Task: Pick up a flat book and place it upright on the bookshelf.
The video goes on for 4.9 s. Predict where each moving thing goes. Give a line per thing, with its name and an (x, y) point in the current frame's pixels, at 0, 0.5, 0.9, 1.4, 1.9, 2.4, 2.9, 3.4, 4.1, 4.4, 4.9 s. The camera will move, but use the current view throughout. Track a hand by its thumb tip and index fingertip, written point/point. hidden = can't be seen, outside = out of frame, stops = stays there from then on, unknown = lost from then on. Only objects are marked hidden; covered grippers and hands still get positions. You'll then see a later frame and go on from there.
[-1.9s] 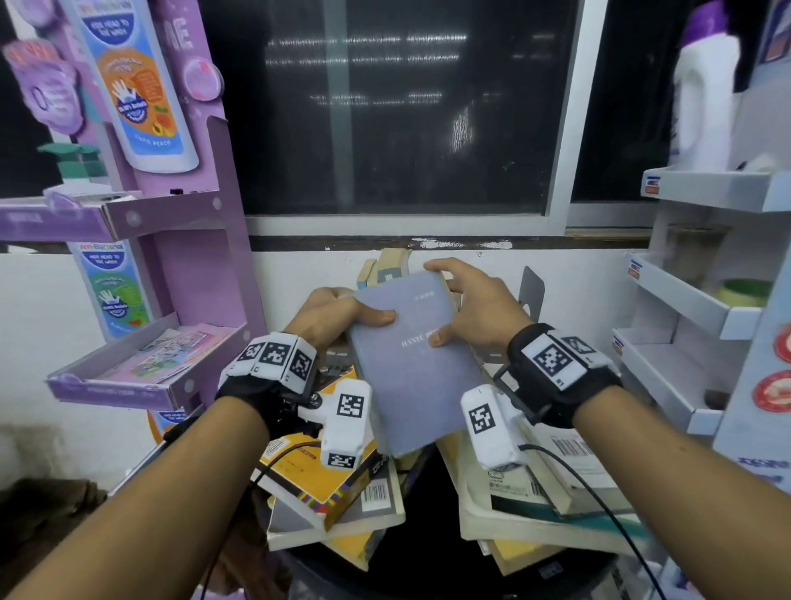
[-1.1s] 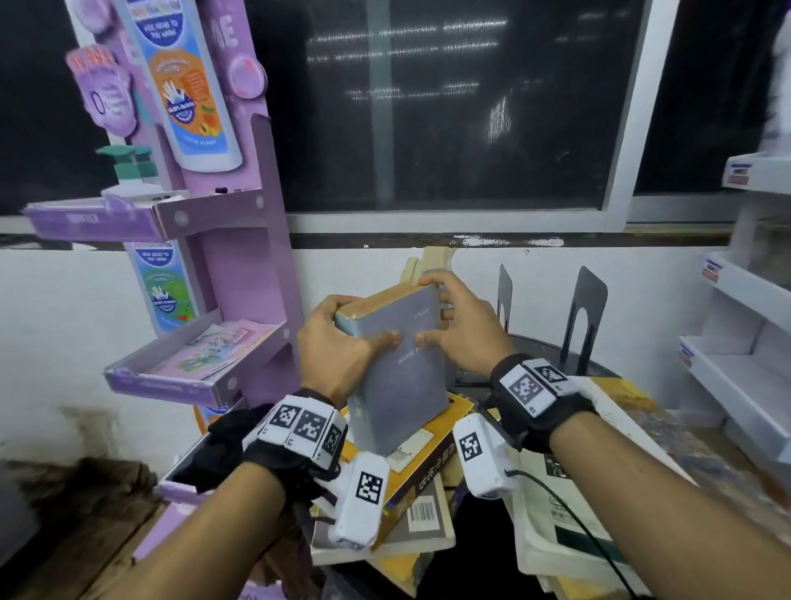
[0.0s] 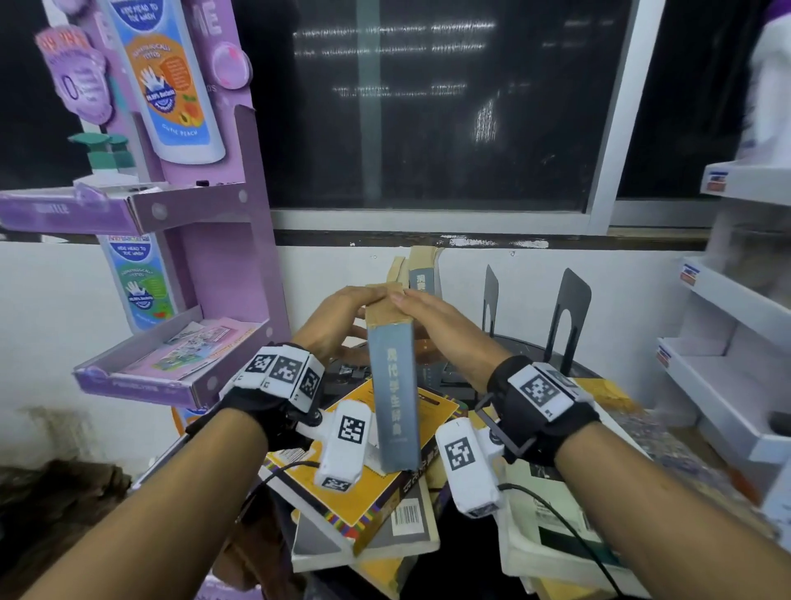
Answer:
thick blue-gray dictionary: (393, 381) (395, 382) (398, 387) (408, 380) (412, 378) (406, 380) (423, 364) (476, 332) (471, 325) (459, 334) (458, 343)
left hand: (381, 283)/(393, 293) (388, 294)/(395, 315) (390, 288)/(384, 304) (390, 288)/(399, 288) (390, 288)/(399, 289) (382, 290)/(388, 284) (383, 258)/(405, 265) (411, 266)/(415, 262) (432, 275)/(419, 258) stops
right hand: (391, 293)/(386, 294) (394, 297)/(400, 302) (356, 339)/(378, 302) (410, 334)/(398, 295) (412, 331)/(413, 293) (393, 341)/(400, 289) (418, 316)/(429, 274) (480, 277)/(496, 241) (473, 282)/(485, 270) (451, 289)/(464, 277) (440, 297)/(454, 295)

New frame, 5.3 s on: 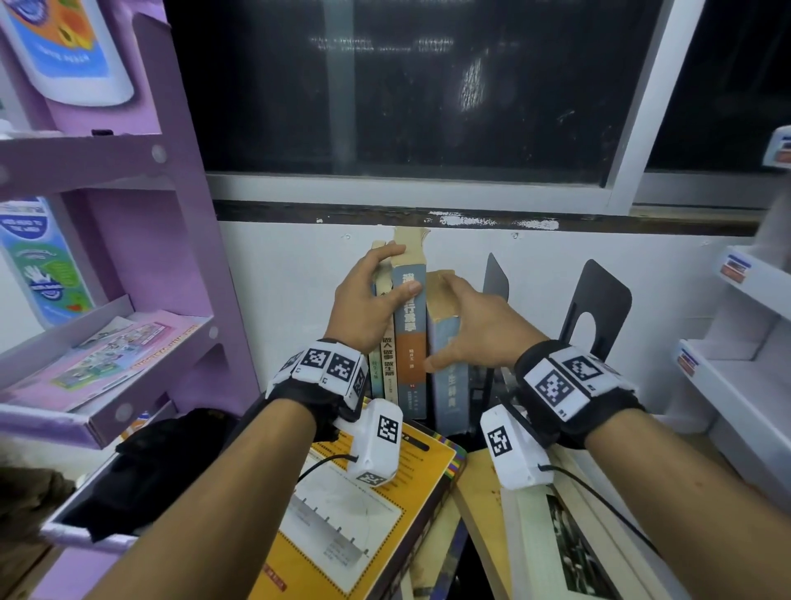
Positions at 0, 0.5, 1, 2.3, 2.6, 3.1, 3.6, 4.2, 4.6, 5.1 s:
thick blue-gray dictionary: (447, 353) (443, 355) (441, 354) (446, 349) (470, 358) stops
left hand: (420, 281)/(410, 246) (418, 282)/(406, 249) (418, 282)/(404, 249) (424, 287)/(406, 250) (418, 294)/(395, 251) (493, 336)/(471, 292) (608, 415)/(538, 370) (619, 467)/(535, 398) (613, 466)/(546, 414) (641, 484)/(559, 457)
right hand: (420, 363)/(441, 283) (419, 355)/(428, 280) (418, 346)/(427, 277) (437, 328)/(454, 269) (462, 336)/(467, 291) (574, 402)/(570, 367) (678, 465)/(666, 418) (714, 499)/(702, 443) (722, 527)/(707, 474) (718, 524)/(688, 461)

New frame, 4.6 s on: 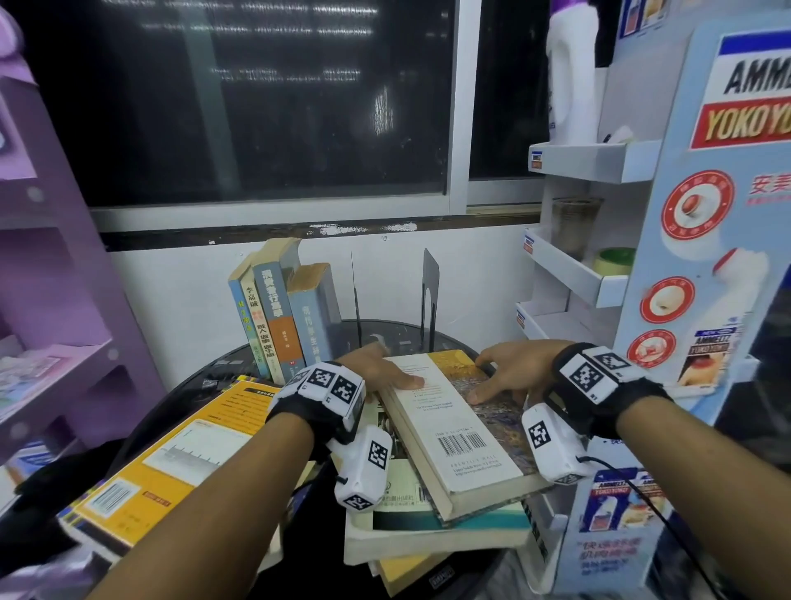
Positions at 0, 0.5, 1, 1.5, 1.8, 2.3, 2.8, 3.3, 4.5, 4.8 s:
white and gold book with painted cover: (460, 427) (458, 431) (452, 410) (427, 349) (412, 333) (411, 332) (399, 337) (396, 339) (370, 318) (370, 317)
left hand: (421, 382)/(390, 362) (425, 383)/(396, 389) (411, 365)/(392, 359) (395, 301)/(370, 269) (379, 307)/(370, 251) (378, 303)/(360, 246) (356, 287)/(345, 258) (351, 287)/(348, 260) (315, 282)/(316, 258) (316, 295)/(321, 272)
right hand: (469, 398)/(480, 375) (468, 397)/(468, 369) (462, 385)/(463, 331) (440, 341)/(462, 278) (422, 341)/(458, 268) (424, 292)/(454, 237) (398, 294)/(410, 247) (384, 303)/(390, 240) (342, 272)/(359, 227) (345, 269)/(362, 229)

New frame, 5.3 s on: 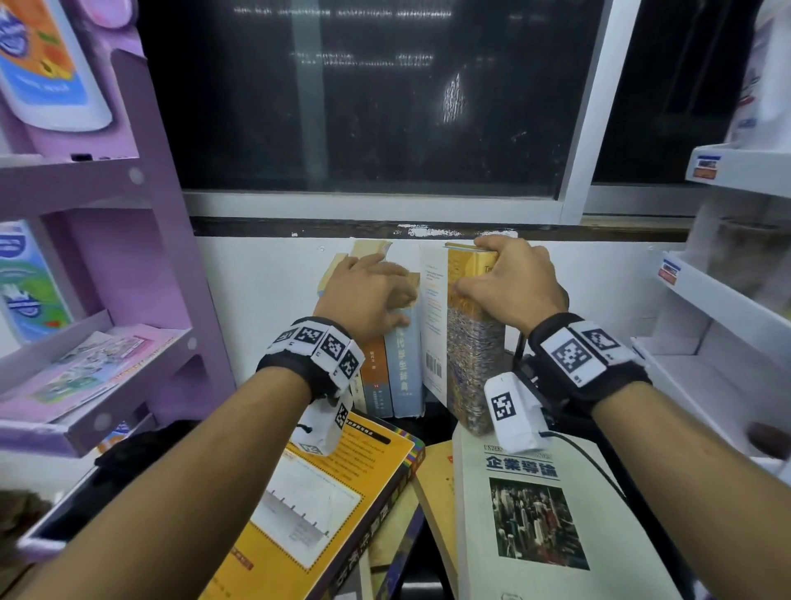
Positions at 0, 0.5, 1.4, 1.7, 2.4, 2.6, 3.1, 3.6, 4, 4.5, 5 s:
white and gold book with painted cover: (462, 336) (446, 326) (434, 350) (440, 351) (440, 350) (439, 347) (438, 345) (438, 343) (436, 340) (434, 349) (438, 348)
left hand: (411, 316)/(416, 291) (406, 312)/(387, 256) (401, 319)/(383, 251) (400, 317)/(377, 255) stops
right hand: (458, 280)/(477, 238) (441, 264)/(453, 236) (403, 353)/(418, 279) (425, 371)/(422, 280) (426, 357)/(414, 281) (424, 355)/(410, 281) (424, 352)/(412, 286) (424, 344)/(414, 287) (423, 330)/(414, 273) (406, 318)/(413, 280) (424, 307)/(413, 270)

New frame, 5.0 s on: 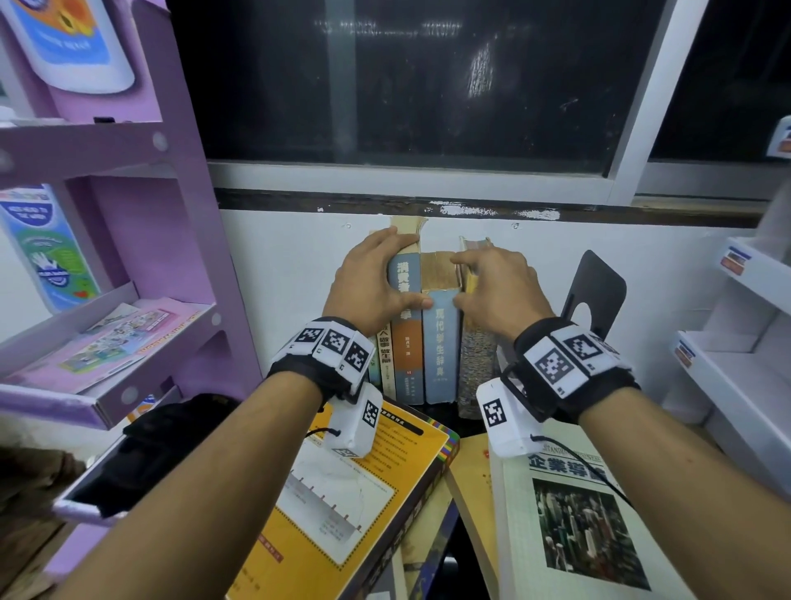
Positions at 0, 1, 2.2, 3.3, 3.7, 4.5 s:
white and gold book with painted cover: (477, 336) (467, 317) (479, 334) (489, 342) (493, 353) (534, 536)
left hand: (434, 300)/(412, 236) (432, 300)/(411, 237) (429, 305)/(407, 237) (427, 308)/(411, 239) (414, 311)/(402, 237) (341, 408)/(320, 365)
right hand: (464, 291)/(453, 250) (468, 266)/(468, 238) (461, 321)/(457, 240) (465, 318)/(464, 242) (463, 314)/(464, 244) (404, 388)/(424, 345)

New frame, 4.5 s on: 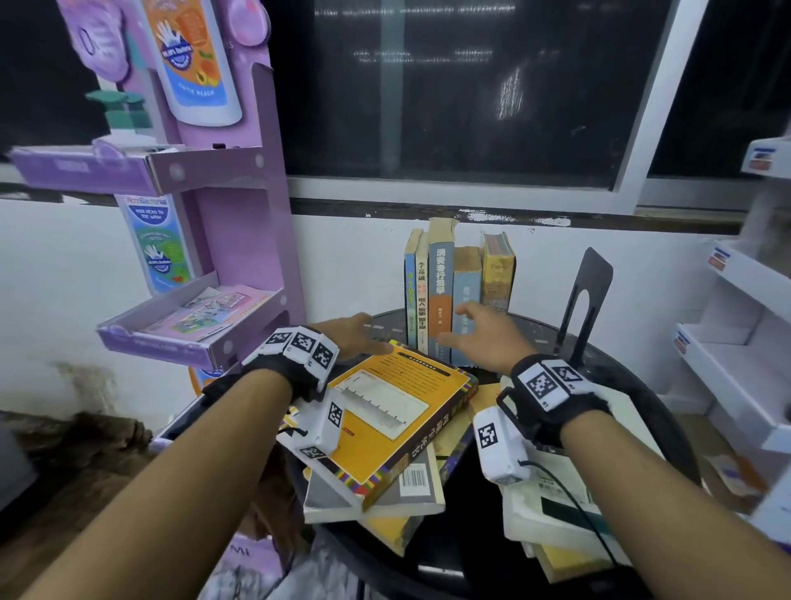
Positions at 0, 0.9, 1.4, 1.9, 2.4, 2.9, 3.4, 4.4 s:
yellow book with black spine: (378, 414) (379, 411) (376, 400) (379, 364) (453, 324) (534, 316) (603, 292) (558, 280)
left hand: (392, 346)/(375, 322) (367, 401)/(354, 362) (366, 401)/(356, 369) (375, 337)/(359, 308) (427, 295)/(410, 270) (496, 283)/(486, 252) (522, 253)/(507, 233) (515, 263)/(516, 241)
right hand: (438, 331)/(453, 306) (417, 381)/(451, 376) (418, 363)/(445, 336) (423, 318)/(461, 270) (492, 275)/(512, 238) (565, 248)/(573, 201) (615, 220)/(633, 182) (566, 224)/(587, 198)

